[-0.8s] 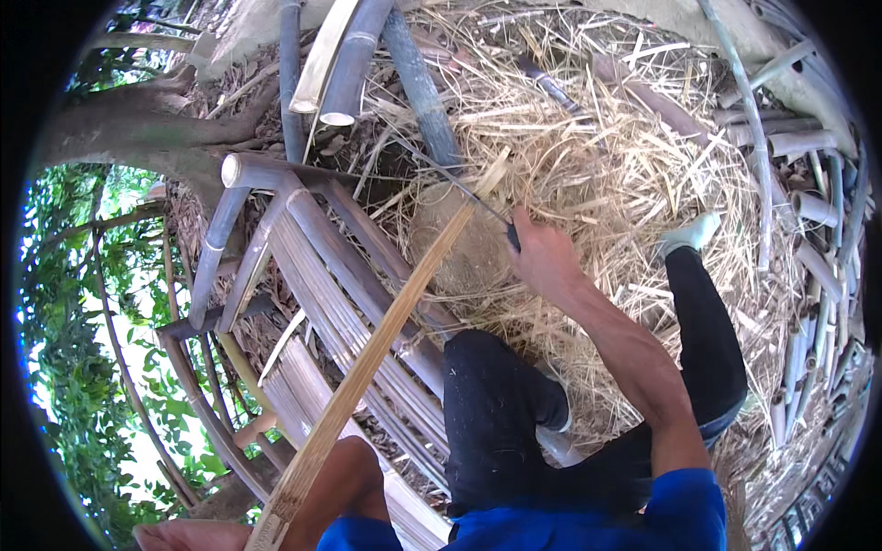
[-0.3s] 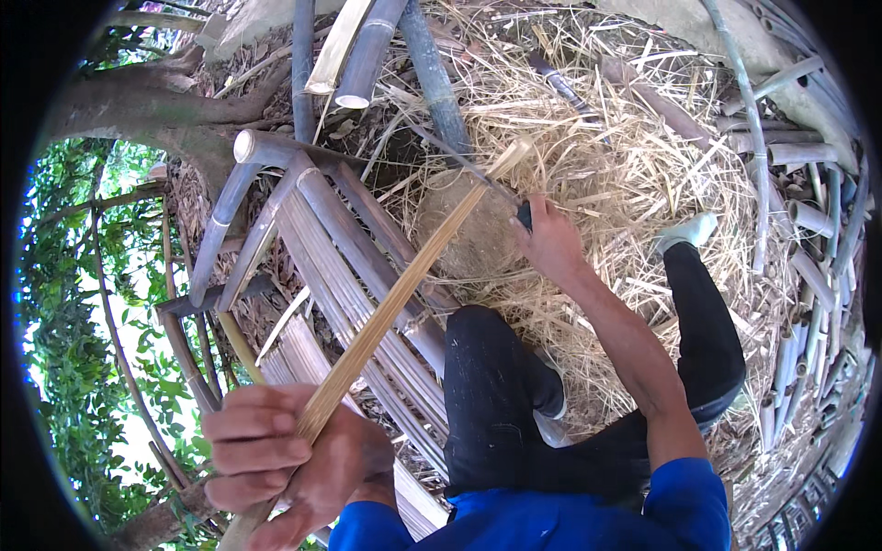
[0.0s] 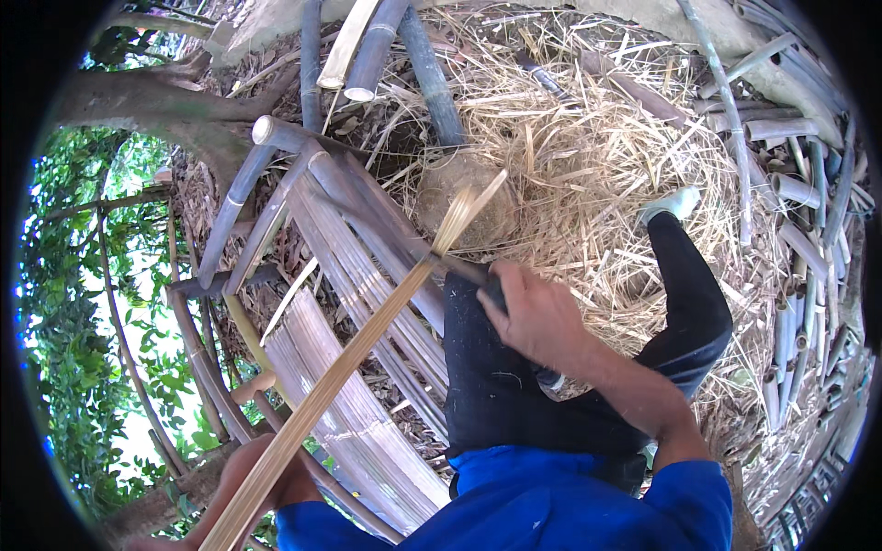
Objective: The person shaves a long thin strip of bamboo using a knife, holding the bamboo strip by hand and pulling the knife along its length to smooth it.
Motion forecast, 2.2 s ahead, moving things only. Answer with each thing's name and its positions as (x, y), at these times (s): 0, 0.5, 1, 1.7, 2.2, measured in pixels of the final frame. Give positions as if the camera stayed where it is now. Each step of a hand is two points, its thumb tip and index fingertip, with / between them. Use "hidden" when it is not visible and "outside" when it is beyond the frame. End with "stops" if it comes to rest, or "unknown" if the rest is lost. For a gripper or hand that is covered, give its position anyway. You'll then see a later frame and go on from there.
long thin bamboo strip: (370, 282) (349, 399) (373, 375) (396, 307) (406, 284)
long knife with dark handle: (425, 249) (407, 319) (429, 299) (436, 257) (473, 237)
right hand: (486, 296)/(503, 268) (467, 366)/(479, 339) (478, 328)/(486, 309) (483, 300)/(497, 281) (504, 254)/(511, 238)

